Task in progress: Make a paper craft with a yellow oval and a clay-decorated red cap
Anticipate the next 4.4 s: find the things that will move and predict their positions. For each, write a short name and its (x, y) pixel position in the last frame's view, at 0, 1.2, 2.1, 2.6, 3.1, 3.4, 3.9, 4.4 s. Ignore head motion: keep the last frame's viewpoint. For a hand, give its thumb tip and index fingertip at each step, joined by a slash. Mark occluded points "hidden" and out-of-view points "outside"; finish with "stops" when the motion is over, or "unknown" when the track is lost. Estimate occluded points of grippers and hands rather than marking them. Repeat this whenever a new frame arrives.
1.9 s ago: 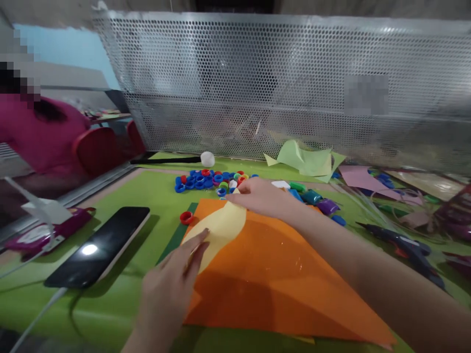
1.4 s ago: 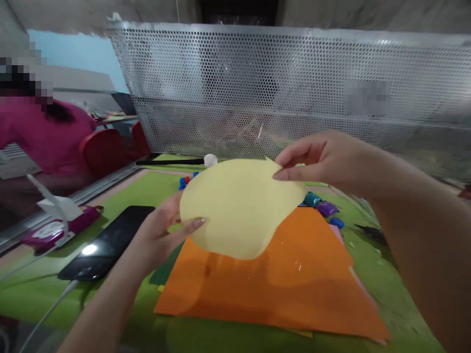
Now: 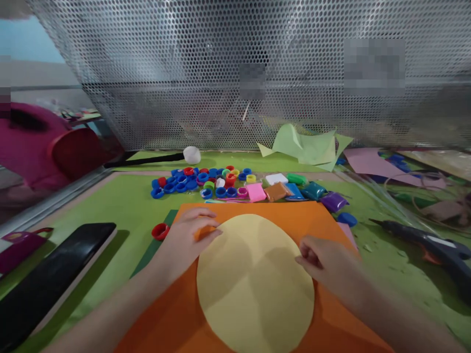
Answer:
left hand: (221, 228)/(220, 229) (211, 210)/(213, 194) (208, 273)/(201, 212) (215, 258)/(205, 213) (213, 247)/(204, 214) (233, 271)/(232, 222) (246, 303)/(254, 251) (241, 292)/(245, 231)
right hand: (301, 257)/(309, 263) (302, 254)/(310, 263) (303, 251)/(309, 258) (294, 255)/(294, 245) (269, 290)/(267, 243) (265, 303)/(254, 251) (260, 315)/(254, 255) (266, 300)/(264, 239)

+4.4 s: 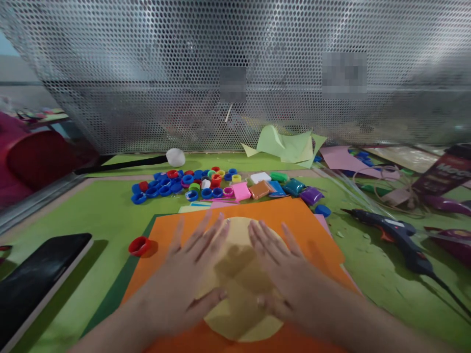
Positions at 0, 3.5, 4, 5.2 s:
dark blue glue gun: (390, 230) hidden (428, 205) (408, 223)
left hand: (227, 287)/(229, 229) (339, 231)/(343, 192) (345, 214)/(343, 202) (350, 187)/(373, 146)

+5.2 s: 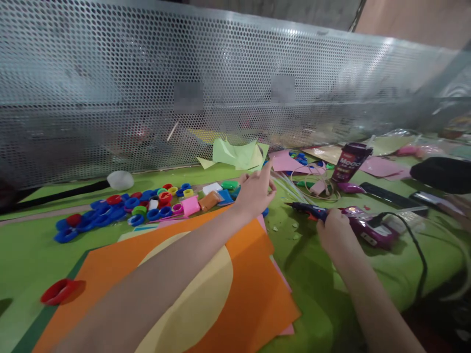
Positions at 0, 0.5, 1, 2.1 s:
dark blue glue gun: (316, 212) (316, 213) (320, 214) (251, 234)
left hand: (272, 191)/(277, 158) (272, 190)/(279, 158) (271, 217)/(266, 173) (169, 246)/(179, 221)
right hand: (322, 219)/(324, 214) (314, 226)/(327, 224) (288, 219)/(293, 212) (191, 255)/(179, 250)

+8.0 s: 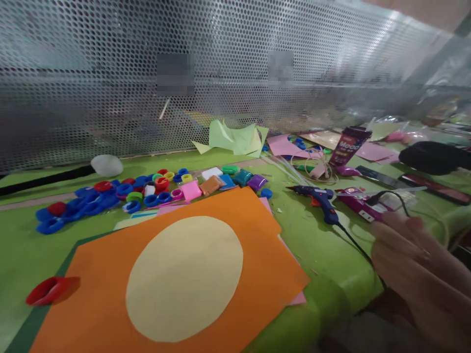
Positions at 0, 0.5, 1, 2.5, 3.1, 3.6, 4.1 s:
yellow paper oval: (185, 276) (185, 276) (185, 276) (197, 268) (207, 269) (205, 269) (197, 273)
orange paper sheet: (183, 275) (183, 275) (183, 275) (195, 268) (204, 269) (202, 270) (195, 274)

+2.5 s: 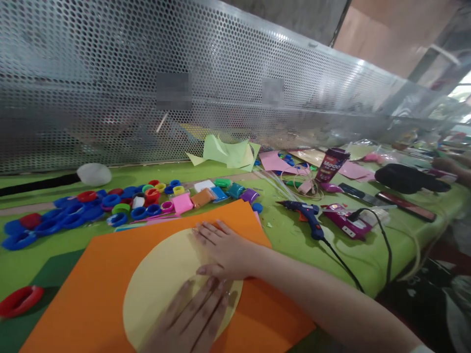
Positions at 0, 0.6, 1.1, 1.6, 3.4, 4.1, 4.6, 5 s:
yellow paper oval: (183, 289) (193, 290) (191, 290) (183, 295) stops
red bottle cap: (21, 301) (21, 301) (21, 301) (21, 301) (21, 301) (69, 248) (195, 263) (112, 213)
left hand: (209, 331)/(231, 300) (177, 318)/(176, 255) (178, 290)/(178, 245) (182, 297)/(183, 248) (136, 288)/(140, 266) (72, 252)/(71, 236) (200, 273)/(196, 284) (110, 215)/(122, 211)
right hand: (192, 276)/(193, 231) (195, 268)/(201, 226) (196, 268)/(199, 228) (194, 278)/(196, 231) (189, 316)/(173, 261) (184, 321)/(174, 260) (191, 284)/(185, 240) (201, 260)/(193, 229)

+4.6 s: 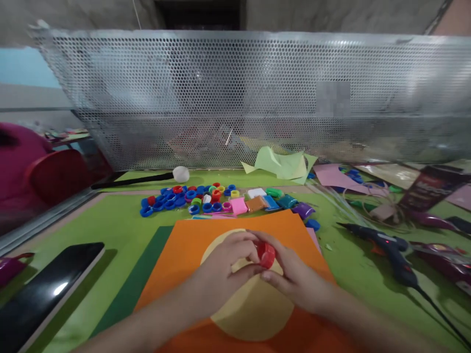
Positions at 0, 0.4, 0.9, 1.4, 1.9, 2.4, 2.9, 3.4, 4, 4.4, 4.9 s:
red bottle cap: (266, 255) (198, 202) (197, 204) stops
red bottle cap: (216, 196) (216, 196) (220, 194) (257, 263) (267, 276) (263, 277) (267, 276) (261, 285) (264, 286) (267, 287) (269, 285)
left hand: (267, 266)/(263, 275) (195, 203)/(201, 202) (224, 186)/(220, 191) (259, 269)/(243, 278) (259, 299)/(267, 292) (256, 288)/(254, 296) (271, 318)/(269, 290) (256, 280)/(247, 288) (254, 278)/(243, 301) (254, 286)/(248, 317) (256, 281)/(254, 306)
right hand: (259, 273)/(251, 235) (261, 257)/(254, 228) (260, 255)/(253, 227) (249, 277)/(245, 253) (262, 293)/(254, 276) (263, 274)/(265, 289) (266, 265)/(270, 296) (257, 277)/(277, 319) (259, 294)/(256, 288) (259, 286)/(259, 288) (266, 269)/(263, 284)

